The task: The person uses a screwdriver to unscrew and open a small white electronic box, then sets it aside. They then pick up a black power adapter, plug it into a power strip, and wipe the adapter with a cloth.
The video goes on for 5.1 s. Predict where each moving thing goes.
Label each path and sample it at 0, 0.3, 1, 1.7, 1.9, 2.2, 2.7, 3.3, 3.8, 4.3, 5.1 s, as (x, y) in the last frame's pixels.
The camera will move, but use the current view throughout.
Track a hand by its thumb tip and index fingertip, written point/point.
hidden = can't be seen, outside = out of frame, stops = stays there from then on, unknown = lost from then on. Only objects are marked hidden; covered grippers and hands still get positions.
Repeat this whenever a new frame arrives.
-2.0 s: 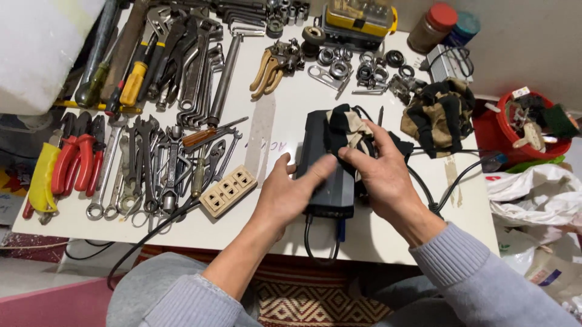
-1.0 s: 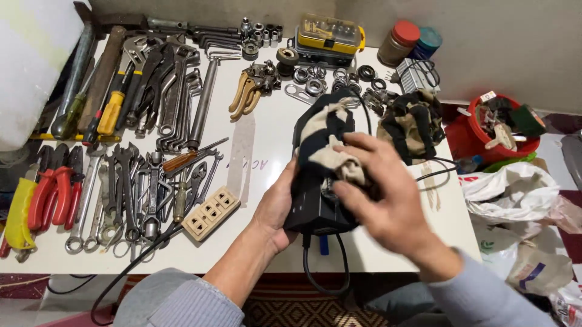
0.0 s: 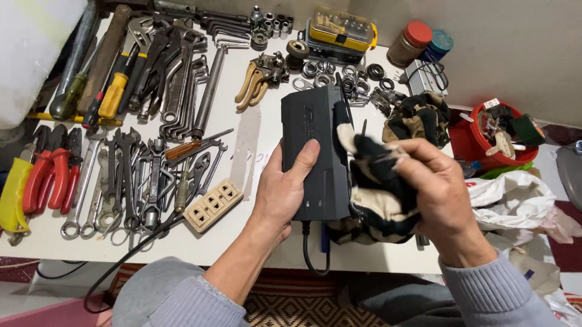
black power adapter: (316, 154) (323, 160) (334, 164) (337, 169) (328, 164) (320, 156) (332, 168) stops
black and beige striped cloth: (375, 191) (371, 199) (378, 210) (383, 198) (382, 214) (386, 222) (377, 215) (374, 213) (356, 220) (367, 208) (358, 212)
left hand: (324, 137)/(302, 131) (338, 150)/(300, 130) (347, 162)/(301, 132) (349, 168)/(303, 132) (340, 159)/(295, 129) (332, 144)/(300, 132) (342, 163)/(297, 136) (352, 172)/(300, 132) (330, 193)/(302, 145) (335, 207)/(310, 146) (326, 208)/(312, 149)
right hand: (388, 160)/(378, 150) (356, 172)/(358, 152) (362, 176)/(360, 170) (370, 154)/(369, 149) (360, 183)/(358, 177) (373, 193)/(364, 188) (359, 174)/(359, 172) (361, 174)/(358, 168) (337, 190)/(339, 184) (356, 156)/(360, 163) (349, 166)/(348, 166)

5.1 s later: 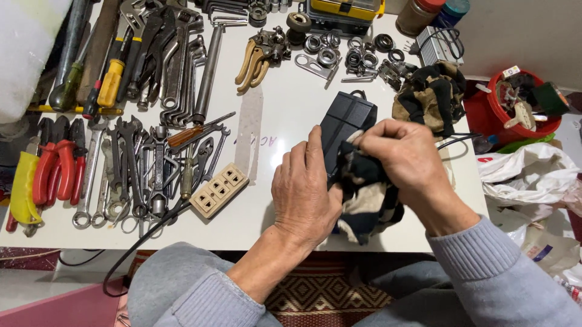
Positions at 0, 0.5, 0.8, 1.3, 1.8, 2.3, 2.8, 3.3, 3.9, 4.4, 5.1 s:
black power adapter: (340, 147) (343, 147) (342, 145) (340, 147) (336, 150) (336, 153) (338, 153) (342, 155) (342, 152) (334, 161) (353, 149)
black and beige striped cloth: (366, 191) (365, 196) (363, 201) (356, 210) (367, 184) (371, 182) (375, 179) (385, 168) (362, 149) (378, 166) (401, 153)
left hand: (332, 188)/(316, 127) (329, 190)/(318, 126) (327, 192)/(318, 125) (317, 189)/(310, 125) (344, 182)/(309, 128) (348, 185)/(313, 130) (342, 192)/(313, 133) (345, 192)/(310, 131) (334, 187)/(308, 131) (346, 185)/(308, 132) (364, 174)/(335, 125)
right hand: (354, 144)/(354, 144) (348, 153)/(348, 157) (350, 160)/(349, 159) (338, 171)/(335, 169) (355, 137)/(358, 124) (349, 133)/(354, 116) (355, 122)/(359, 118) (388, 102)/(389, 97) (324, 154)/(326, 151) (346, 137)/(351, 128) (415, 91)/(412, 75)

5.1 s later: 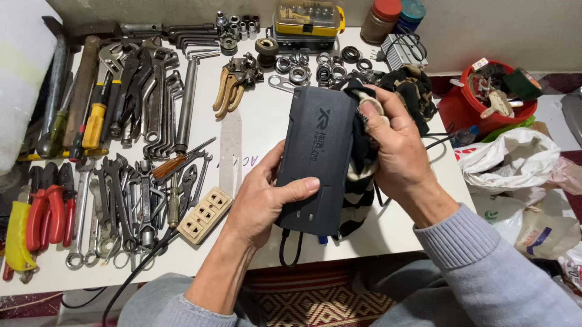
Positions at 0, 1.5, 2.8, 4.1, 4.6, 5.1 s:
black power adapter: (316, 161) (295, 155) (284, 147) (298, 155) (301, 155) (308, 153)
black and beige striped cloth: (362, 159) (331, 145) (348, 154) (367, 195) stops
left hand: (325, 183)/(300, 140) (281, 158)/(308, 150) (263, 139)/(299, 137) (306, 155)/(293, 137) (325, 156)/(282, 134) (329, 161)/(299, 135)
right hand: (363, 101)/(360, 86) (330, 161)/(326, 120) (370, 103)/(353, 93) (339, 159)/(327, 141) (350, 141)/(344, 117) (412, 92)/(392, 57)

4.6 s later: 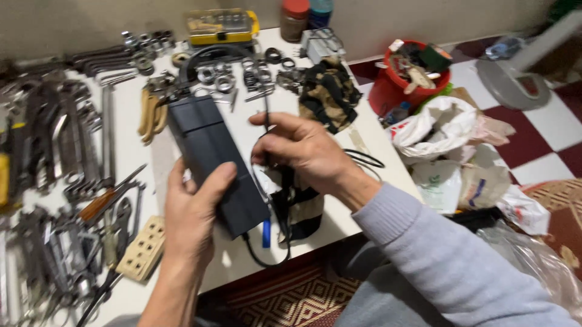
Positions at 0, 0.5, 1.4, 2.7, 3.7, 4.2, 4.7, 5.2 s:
black power adapter: (218, 165) (220, 162) (178, 157) (163, 156) (154, 160) (164, 159) (169, 159) (162, 169)
black and beige striped cloth: (296, 198) (296, 198) (296, 198) (296, 172) (345, 88) (259, 178) (230, 195) (222, 221)
left hand: (236, 162)/(198, 147) (236, 167)/(212, 146) (185, 153)/(172, 143) (181, 157)/(163, 142) (149, 165)/(156, 145) (159, 161)/(167, 150) (184, 161)/(174, 162) (152, 164)/(186, 165)
right hand: (264, 142)/(255, 119) (290, 86)/(268, 55) (274, 142)/(276, 117) (298, 167)/(302, 158) (394, 38)/(396, 43) (313, 152)/(318, 139) (240, 167)/(253, 152) (222, 216)/(225, 169)

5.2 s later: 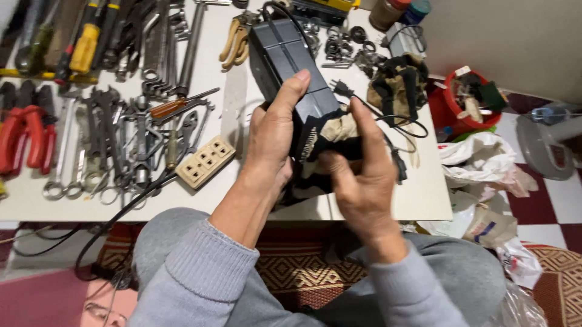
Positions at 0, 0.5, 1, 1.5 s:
black power adapter: (295, 86) (297, 97) (298, 99) (304, 104)
black and beige striped cloth: (329, 153) (360, 160) (334, 171) (352, 171)
left hand: (312, 73)/(300, 95) (308, 68)/(303, 98) (307, 82)/(313, 98) (308, 84)/(311, 82)
right hand: (323, 150)/(352, 107) (386, 134)/(406, 118) (340, 152)/(350, 145) (355, 149)/(369, 149)

